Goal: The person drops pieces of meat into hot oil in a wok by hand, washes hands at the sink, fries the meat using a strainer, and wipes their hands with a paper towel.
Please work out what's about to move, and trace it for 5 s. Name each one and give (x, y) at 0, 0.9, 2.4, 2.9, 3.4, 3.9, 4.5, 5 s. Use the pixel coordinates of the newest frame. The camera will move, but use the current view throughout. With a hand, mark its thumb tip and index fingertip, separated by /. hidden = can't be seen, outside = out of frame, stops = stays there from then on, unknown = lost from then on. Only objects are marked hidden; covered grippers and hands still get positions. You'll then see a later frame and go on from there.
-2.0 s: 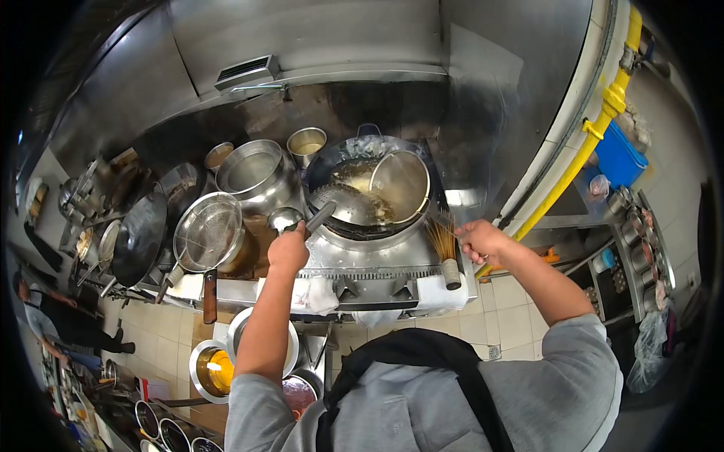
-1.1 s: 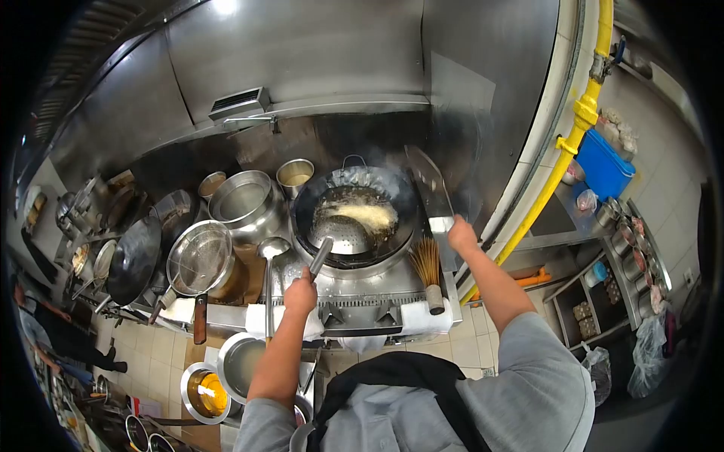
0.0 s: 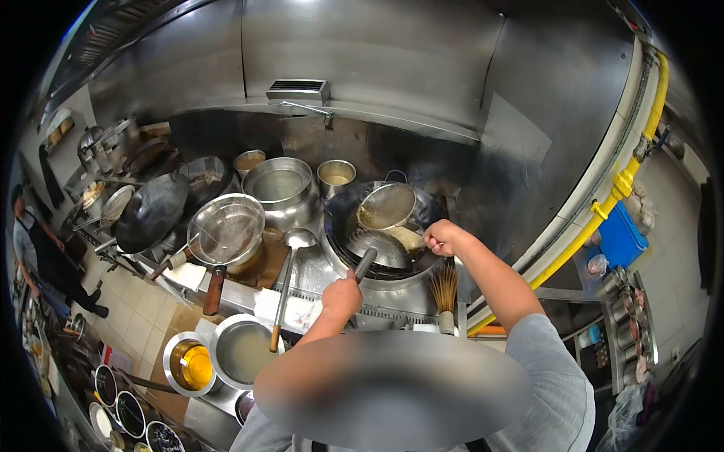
fine mesh strainer with metal handle: (387, 207) (468, 198) (445, 200) (399, 206) (407, 214) (411, 190) (422, 188) (417, 203)
left hand: (352, 287)/(348, 274) (345, 283)/(341, 266) (340, 286)/(336, 268) (343, 287)/(339, 269) (332, 290)/(328, 270) (348, 305)/(339, 276) (329, 371)/(320, 350) (330, 369)/(321, 350)
right hand: (426, 236)/(425, 238) (487, 263)/(487, 252) (455, 266)/(454, 259) (444, 273)/(438, 263) (446, 262)/(442, 254) (446, 262)/(443, 251) (455, 259)/(453, 250) (448, 272)/(445, 264)

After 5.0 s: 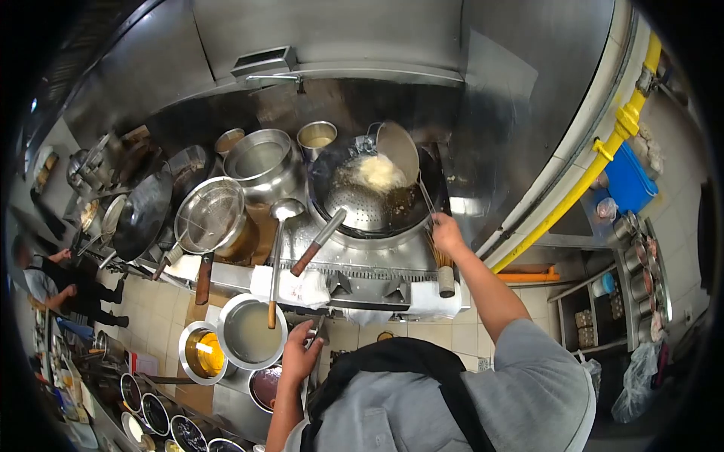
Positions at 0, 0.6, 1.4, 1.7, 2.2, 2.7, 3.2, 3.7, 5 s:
fine mesh strainer with metal handle: (397, 154) (394, 160) (410, 146) (414, 141) (370, 157) (375, 144) (368, 162) (364, 145) (382, 136)
left hand: (320, 342)/(310, 323) (319, 341)/(309, 321) (328, 338)/(321, 320) (330, 340)/(323, 322) (330, 339)/(324, 322) (320, 343)/(314, 326) (313, 340)/(307, 324) (319, 339)/(312, 322) (332, 341)/(327, 325)
right hand: (440, 224)/(436, 216) (435, 223)/(431, 216) (443, 218)/(441, 211) (448, 218)/(445, 210) (433, 222)/(429, 212) (441, 208)/(434, 196) (449, 229)/(440, 218) (445, 219)/(436, 207) (449, 219)/(446, 205)

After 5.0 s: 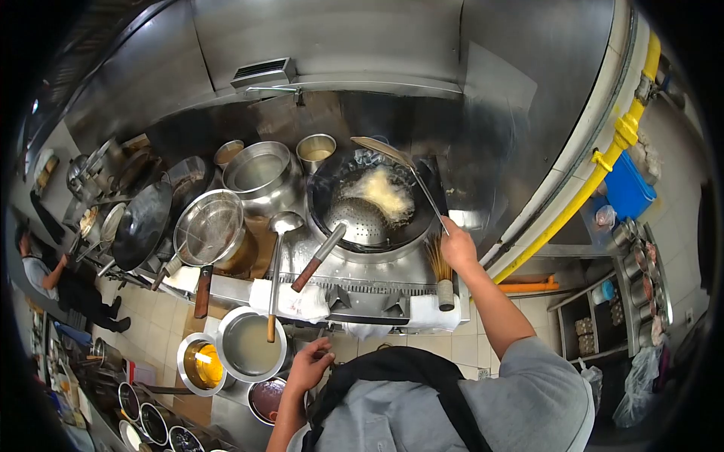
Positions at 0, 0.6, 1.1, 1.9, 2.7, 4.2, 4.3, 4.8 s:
fine mesh strainer with metal handle: (381, 150) (382, 156) (373, 182) (371, 194) stops
left hand: (332, 356)/(326, 339) (332, 355)/(325, 339) (331, 359)/(322, 341) (335, 390)/(325, 378) unknown
right hand: (449, 234)/(445, 219) (443, 237)/(438, 224) (423, 256)/(430, 239) (416, 360)/(425, 364) (335, 430)/(330, 428) outside/(333, 449) outside (380, 402)/(362, 390)

